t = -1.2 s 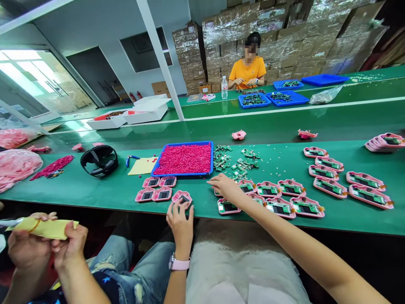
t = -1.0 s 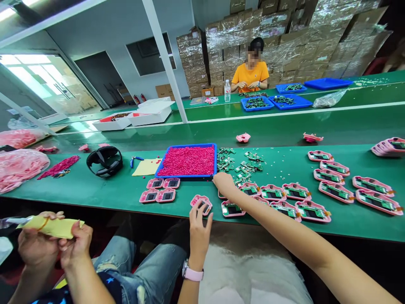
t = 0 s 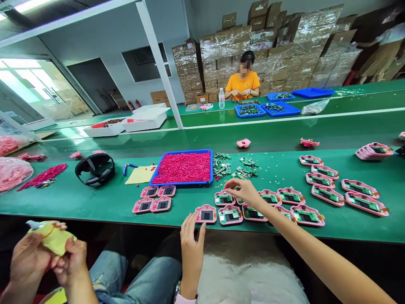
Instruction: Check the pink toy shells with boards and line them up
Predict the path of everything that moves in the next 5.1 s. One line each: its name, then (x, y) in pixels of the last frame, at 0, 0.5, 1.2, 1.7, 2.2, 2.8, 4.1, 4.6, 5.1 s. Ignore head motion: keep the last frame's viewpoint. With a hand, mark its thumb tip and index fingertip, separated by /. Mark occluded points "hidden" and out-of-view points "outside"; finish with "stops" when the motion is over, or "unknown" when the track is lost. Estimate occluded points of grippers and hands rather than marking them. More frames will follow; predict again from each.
pink toy shell: (206, 215) (206, 214) (207, 215) (219, 229) (228, 238) (234, 237) (223, 238) (225, 239) (225, 243)
left hand: (204, 224)/(201, 213) (105, 242)/(90, 276) (211, 222)/(201, 205) (225, 239)/(212, 220) (232, 249)/(221, 226) (232, 246)/(220, 227) (216, 243)/(210, 229) (225, 251)/(208, 229) (229, 258)/(212, 231)
right hand: (225, 189)/(224, 189) (235, 237)/(226, 238) (236, 230)/(234, 228) (223, 227)/(216, 227) (226, 230)/(220, 230) (223, 230)/(222, 228) (244, 179)/(244, 174) (243, 178)/(242, 174) (246, 178)/(246, 176)

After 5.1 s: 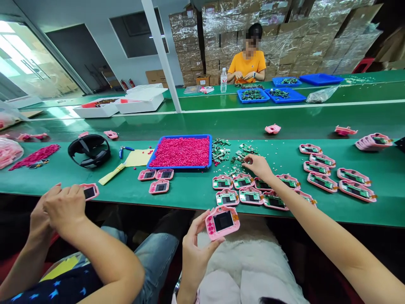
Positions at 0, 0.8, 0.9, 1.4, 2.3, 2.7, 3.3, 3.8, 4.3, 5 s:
pink toy shell: (222, 222) (220, 222) (220, 223) (221, 220) (229, 229) (231, 228) (227, 226) (225, 225) (223, 220) (223, 219)
green circuit board: hidden (244, 160) (245, 160) (236, 178) (228, 230) (230, 228) (227, 226) (225, 226) (224, 223) (223, 218)
right hand: (243, 164)/(243, 163) (246, 164)/(245, 160) (246, 164)/(245, 160) (246, 189)/(242, 182) (245, 234)/(241, 228) (244, 232)/(246, 232) (239, 229)/(234, 221) (232, 218)/(226, 219) (228, 216)/(228, 219) (273, 169)/(268, 160)

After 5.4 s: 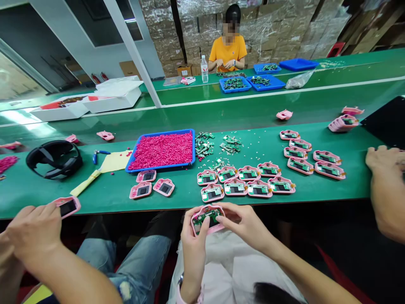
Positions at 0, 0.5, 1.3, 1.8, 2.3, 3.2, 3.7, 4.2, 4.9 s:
pink toy shell: (208, 220) (212, 219) (184, 186) (188, 180) stops
green circuit board: (208, 219) (212, 218) (184, 186) (188, 179) stops
left hand: (207, 216)/(202, 210) (211, 214)/(206, 209) (179, 186)/(175, 183) (187, 177)/(182, 175) (154, 207)/(165, 204) unknown
right hand: (217, 218)/(210, 207) (222, 219)/(217, 203) (245, 212)/(237, 204) (237, 209)/(229, 205) (202, 165)/(196, 160) (213, 189)/(216, 188) (207, 196)/(206, 198) (219, 159)/(219, 155) (224, 156)/(223, 154)

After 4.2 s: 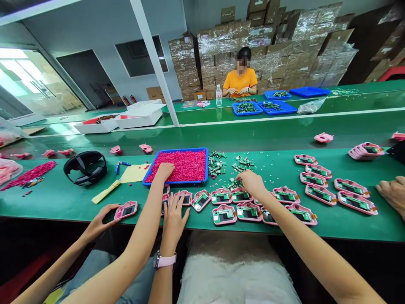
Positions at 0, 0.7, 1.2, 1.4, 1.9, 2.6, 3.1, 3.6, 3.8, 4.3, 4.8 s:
pink toy shell: (184, 198) (181, 197) (210, 219) (210, 222) (225, 231) (235, 239) (240, 243) stops
green circuit board: hidden hidden (240, 172) (241, 173) (230, 231) (234, 238) (238, 242) stops
left hand: (187, 207)/(184, 192) (189, 196)/(177, 185) (219, 225)/(206, 203) (221, 229)/(205, 207) (236, 239)/(214, 210) (246, 252)/(224, 211) (253, 264)/(232, 217) (247, 258)/(233, 220) (247, 253)/(232, 219) (235, 243)/(229, 221) (237, 247)/(239, 226)
right hand: (233, 178)/(233, 174) (238, 176)/(237, 173) (244, 178)/(242, 175) (245, 180)/(246, 176) (239, 235)/(239, 225) (242, 239)/(241, 229) (248, 247)/(246, 234) (251, 249)/(249, 235) (251, 250)/(250, 235) (251, 243)/(247, 230) (249, 228)/(245, 228)

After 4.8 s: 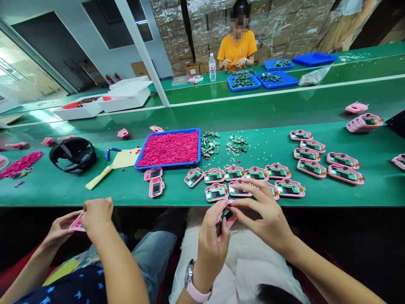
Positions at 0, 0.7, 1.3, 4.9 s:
left hand: (223, 222)/(224, 204) (231, 222)/(233, 206) (227, 221)/(224, 204) unknown
right hand: (235, 205)/(231, 205) (231, 206)/(229, 208) (232, 204)/(228, 205) (344, 204)/(335, 197)

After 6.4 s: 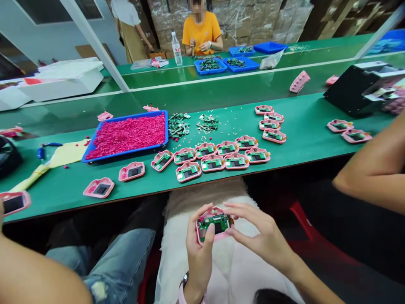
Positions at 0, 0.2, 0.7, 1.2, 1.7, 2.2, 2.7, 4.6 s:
pink toy shell: (215, 225) (216, 227) (216, 228) (211, 227) (205, 224) (163, 181) stops
green circuit board: (215, 224) (216, 226) (216, 228) (211, 226) (205, 223) (163, 181) stops
left hand: (211, 221)/(208, 209) (215, 226)/(209, 212) (213, 226)/(209, 211) (205, 221)/(203, 214) (198, 215)/(194, 208) (78, 215)/(85, 225) (113, 194)/(117, 187) unknown
right hand: (229, 230)/(223, 212) (228, 229)/(223, 216) (225, 228)/(219, 217) (219, 220)/(219, 214) (218, 217)/(219, 207) (225, 225)/(219, 220) (231, 202)/(224, 198) (225, 131)/(227, 132)

